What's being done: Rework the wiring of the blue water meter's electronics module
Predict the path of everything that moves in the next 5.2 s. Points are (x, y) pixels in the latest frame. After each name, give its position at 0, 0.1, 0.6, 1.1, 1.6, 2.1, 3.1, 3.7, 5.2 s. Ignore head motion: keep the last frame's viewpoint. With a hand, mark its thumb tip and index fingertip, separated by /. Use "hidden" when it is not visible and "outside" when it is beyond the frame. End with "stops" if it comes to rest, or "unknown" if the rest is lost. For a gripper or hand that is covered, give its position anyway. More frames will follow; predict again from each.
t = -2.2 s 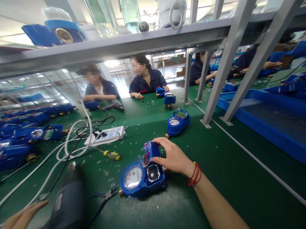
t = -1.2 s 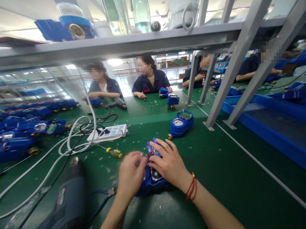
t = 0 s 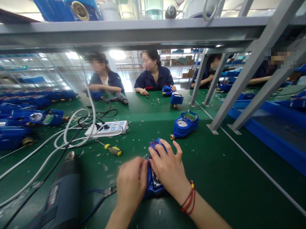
blue water meter body: (150, 183) (150, 183) (153, 183) (156, 186) (155, 192) (157, 198) (165, 194) (162, 193) (161, 196)
blue electronics module with wires: (156, 148) (156, 148) (156, 150) (160, 152) (162, 155) (167, 161) (175, 166) (178, 167) (177, 168)
left hand: (146, 164)/(146, 167) (147, 164)/(146, 167) (151, 166)/(153, 160) (153, 165)/(154, 166) (153, 164)/(153, 171) (161, 184)/(160, 179) (159, 187)/(164, 186) (165, 191)/(162, 183) (166, 190)/(164, 190)
right hand: (152, 157)/(149, 149) (153, 158)/(150, 153) (158, 161)/(154, 160) (161, 164)/(157, 163) (163, 167)/(158, 166) (168, 177)/(163, 173) (171, 182)/(167, 181) (172, 183)/(169, 182) (174, 183)/(170, 184)

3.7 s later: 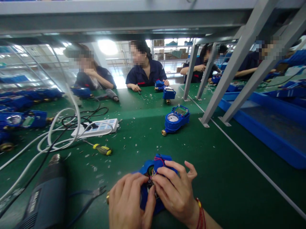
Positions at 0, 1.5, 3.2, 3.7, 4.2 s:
blue water meter body: (146, 191) (147, 193) (146, 181) (147, 193) (147, 193)
blue electronics module with wires: (164, 163) (162, 164) hidden hidden outside
left hand: (151, 188)/(148, 181) (151, 187)/(150, 188) (138, 204)/(129, 182) unknown

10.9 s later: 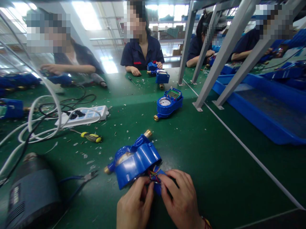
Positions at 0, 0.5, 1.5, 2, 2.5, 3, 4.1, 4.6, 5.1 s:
blue electronics module with wires: (157, 181) (152, 182) (153, 184) (156, 183) (158, 187) (158, 186) (154, 186) (156, 183) (157, 182)
left hand: (152, 187)/(150, 185) (145, 192)/(144, 195) (144, 193)/(148, 186) (147, 192)/(148, 194) unknown
right hand: (166, 183)/(160, 176) (155, 190)/(148, 186) (152, 189)/(149, 189) (153, 191)/(152, 191) (154, 189)/(155, 188) (154, 189)/(153, 188) (158, 184)/(155, 185) (161, 184)/(156, 184) (159, 186)/(154, 186)

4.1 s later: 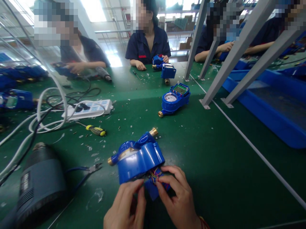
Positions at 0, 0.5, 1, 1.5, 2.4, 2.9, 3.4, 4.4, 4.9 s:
blue electronics module with wires: (157, 184) (160, 180) (161, 180) (159, 180) (156, 185) (153, 184) (159, 189) (162, 190) (162, 192)
right hand: (162, 182)/(158, 182) (164, 182)/(159, 181) (162, 184)/(158, 184) (161, 185)/(157, 185) (155, 170)/(154, 176) (156, 193)/(160, 176) (163, 194)/(164, 185) (160, 212)/(167, 168) (158, 213)/(166, 172)

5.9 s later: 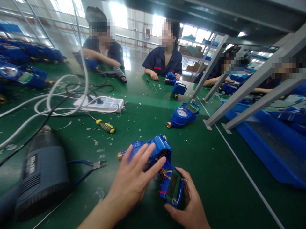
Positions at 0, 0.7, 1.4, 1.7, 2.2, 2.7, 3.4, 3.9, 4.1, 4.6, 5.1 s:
blue water meter body: (149, 154) (149, 161) stops
blue electronics module with wires: (173, 188) (167, 206) (166, 205) (165, 204) (168, 203) (169, 203) (168, 200) (166, 198) (170, 201) (173, 197) (172, 207)
left hand: (151, 173)/(163, 159) (153, 191)/(161, 185) (156, 184)/(158, 188) (153, 187)/(157, 186) (157, 189)/(162, 182) (159, 185)/(161, 185) (153, 183)/(159, 188) (151, 176)/(154, 184) (141, 165)/(144, 169) (142, 195)/(148, 189) (161, 203)/(164, 193)
right hand: (168, 204)/(178, 170) (164, 212)/(175, 192) (164, 212)/(174, 190) (163, 213)/(172, 191) (165, 211)/(176, 189) (165, 211)/(176, 187) (161, 209)/(176, 183) (159, 209)/(175, 184) (161, 212)/(176, 183) (181, 185)/(161, 194) (179, 190)/(157, 209)

